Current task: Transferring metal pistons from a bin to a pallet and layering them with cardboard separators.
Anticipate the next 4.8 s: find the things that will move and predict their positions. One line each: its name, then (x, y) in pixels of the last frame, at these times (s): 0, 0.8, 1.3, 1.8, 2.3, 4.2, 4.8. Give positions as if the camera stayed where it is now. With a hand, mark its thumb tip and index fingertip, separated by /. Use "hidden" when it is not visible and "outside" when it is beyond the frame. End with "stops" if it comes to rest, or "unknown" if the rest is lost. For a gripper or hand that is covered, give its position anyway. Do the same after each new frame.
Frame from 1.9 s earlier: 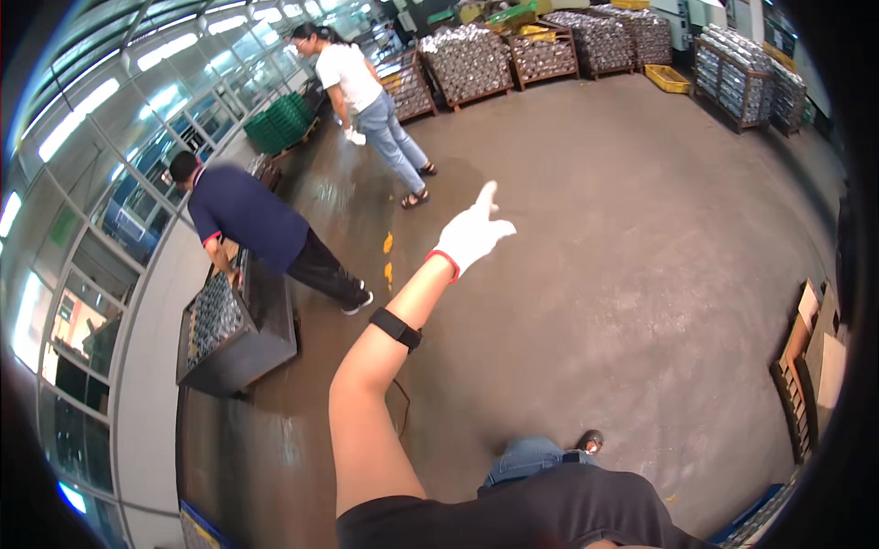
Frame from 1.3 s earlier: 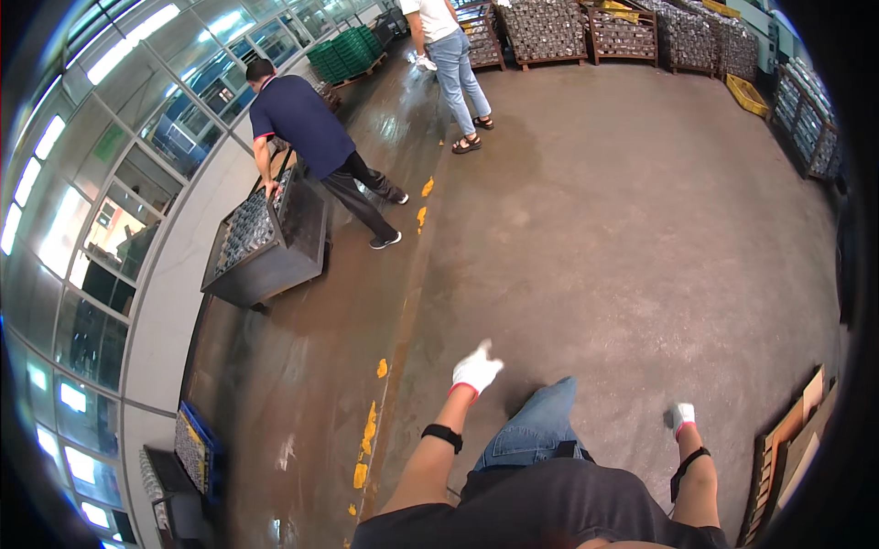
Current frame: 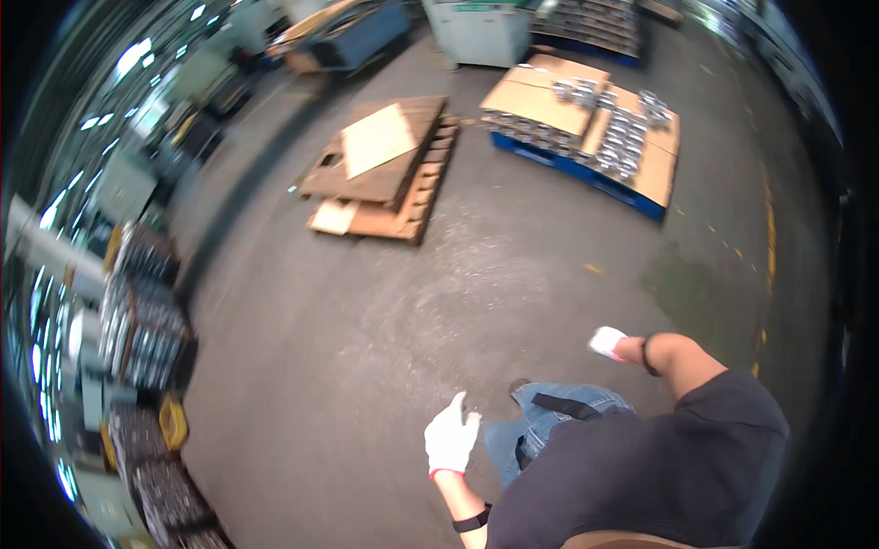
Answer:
pair of shiny metal pistons: (585, 92) (585, 92) (585, 92) (585, 92) (585, 92) (612, 124) (659, 179)
shiny metal piston: (562, 91) (562, 91) (562, 91) (562, 91) (562, 91) (561, 100) (583, 112)
left hand: (474, 417)/(459, 399) (475, 198)/(485, 177) (514, 156)/(525, 156) (584, 119)/(599, 118) (578, 102)/(581, 102) (560, 105)/(562, 106) (574, 103)/(573, 113)
right hand: (596, 349)/(597, 350) (560, 380)/(560, 382) (591, 218)/(598, 218) (545, 308)/(545, 312) (631, 223)/(633, 227) (611, 123)/(608, 122) (655, 177)/(655, 174)

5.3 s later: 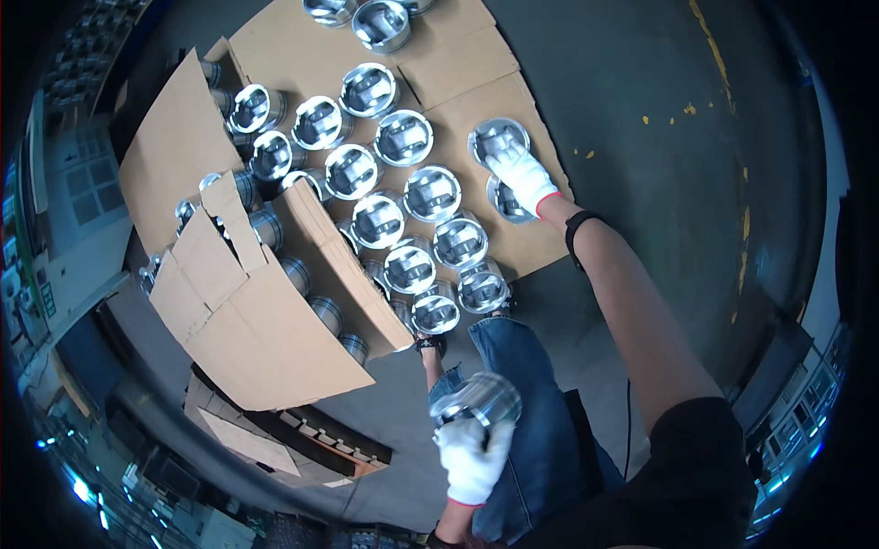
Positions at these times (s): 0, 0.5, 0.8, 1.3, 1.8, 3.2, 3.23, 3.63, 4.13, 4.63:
pair of shiny metal pistons: (505, 169) (494, 198) stops
shiny metal piston: (477, 408) (558, 308) (541, 265) (515, 274) stops
large cardboard sheet: (247, 323) (247, 323) (247, 323) (240, 335) (255, 315) (755, 444) (774, 433) (763, 436) (781, 469) hidden
left hand: (503, 423)/(488, 432) (584, 326)/(576, 322) (553, 334)/(542, 309) (325, 388)/(345, 374) (319, 377)/(342, 366) unknown
right hand: (503, 176)/(488, 158) (570, 304)/(569, 298) (557, 262)/(552, 253) (557, 269)/(567, 238) (607, 424)/(621, 399) (587, 499)/(589, 485) (588, 500)/(589, 487) (696, 531)/(703, 514) (732, 503)/(738, 484) (769, 408)/(767, 392)

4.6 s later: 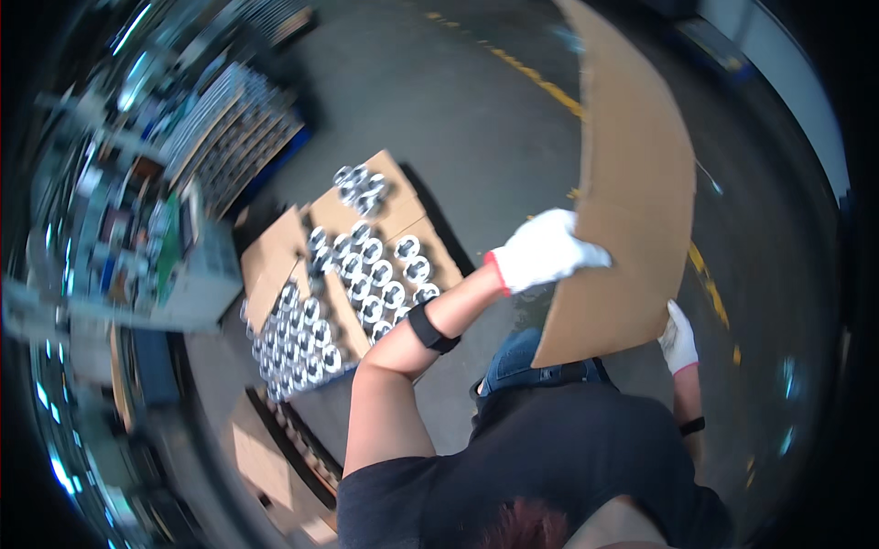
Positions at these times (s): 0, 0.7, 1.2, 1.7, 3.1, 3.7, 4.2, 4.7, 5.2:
large cardboard sheet: (629, 199) (467, 62) (425, 49) (342, 62) (213, 71) (214, 79) (209, 66) (212, 66) (225, 47)
left hand: (606, 266)/(603, 255) (464, 78)/(465, 88) (405, 36)/(410, 42) (318, 59)/(319, 63) (230, 75)/(233, 80) (225, 92)/(228, 98) (221, 62)/(219, 67) (232, 41)/(230, 47) (268, 26)/(271, 34)
right hand: (674, 304)/(664, 295) (562, 117)/(555, 122) (507, 55)/(506, 62) (376, 22)/(374, 27) (233, 68)/(234, 71) (246, 72)/(250, 77) (230, 67)/(232, 70) (224, 64)/(225, 72) (239, 75)/(243, 79)

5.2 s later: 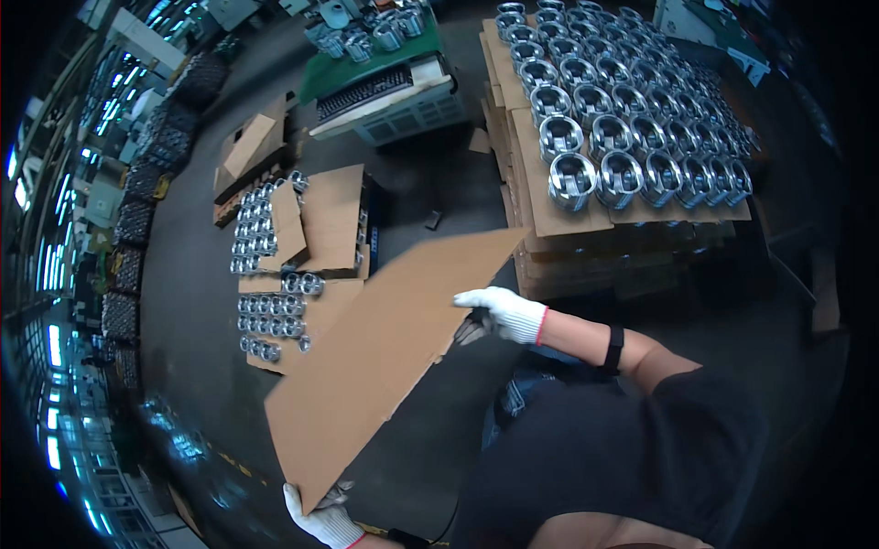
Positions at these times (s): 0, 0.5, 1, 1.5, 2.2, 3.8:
large cardboard sheet: (378, 350) (311, 278) (321, 76) outside (593, 23) (596, 24)
left hand: (284, 487)/(301, 470) (238, 385)/(261, 376) (245, 201)/(259, 197) (372, 55)/(383, 55) (562, 63)/(562, 74) (566, 63)/(566, 75)
right hand: (458, 296)/(450, 301) (399, 234)/(397, 248) (431, 75)/(427, 75) (556, 10)/(559, 12) (577, 67)/(597, 63) (579, 56)/(603, 61)

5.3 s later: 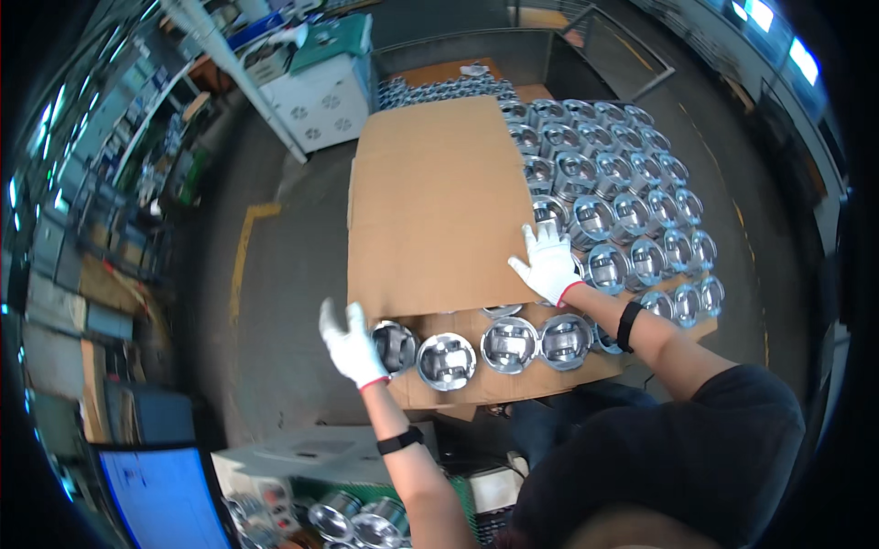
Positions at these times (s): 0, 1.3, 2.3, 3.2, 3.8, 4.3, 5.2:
left hand: (357, 305)/(336, 302) (355, 289)/(349, 287) (455, 399)/(427, 388) (693, 484)/(683, 492) (725, 505)/(717, 507) (639, 541)/(643, 537) outside
right hand: (515, 260)/(532, 224) (507, 258)/(528, 222) (564, 332)/(559, 297) (675, 477)/(656, 480) (708, 494)/(695, 493) (666, 506)/(654, 500) (681, 496)/(675, 483)

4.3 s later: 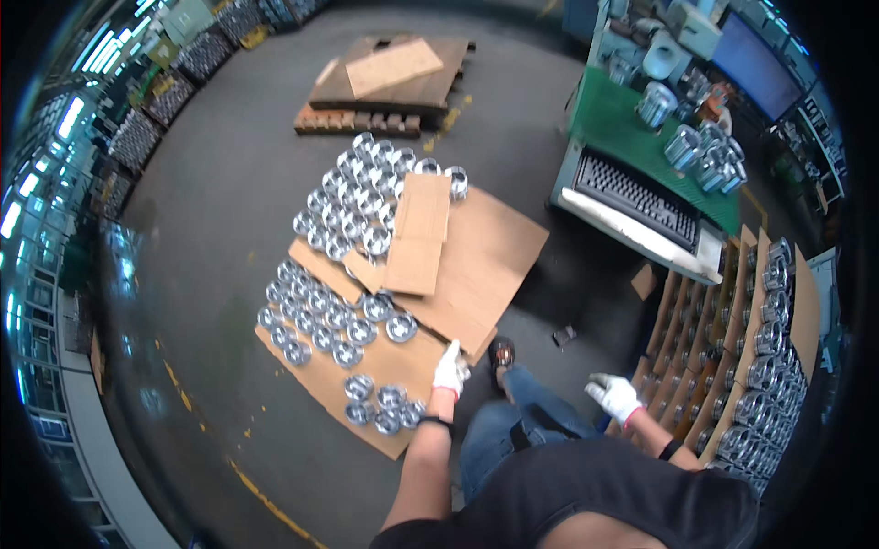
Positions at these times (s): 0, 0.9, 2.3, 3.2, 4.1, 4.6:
narrow creased cardboard strip: (418, 233) (437, 212) (789, 421) (767, 290) (772, 290) (777, 288)
left hand: (462, 339)/(463, 346) (427, 258)/(436, 260) (744, 389)/(741, 375) (770, 266)/(761, 272) (771, 275)/(761, 281) (773, 285)/(761, 289)
right hand: (593, 388)/(598, 379) (589, 411)/(597, 412) (761, 467)/(757, 460) (791, 356)/(786, 361) (790, 354)/(784, 357) (784, 360)/(780, 364)

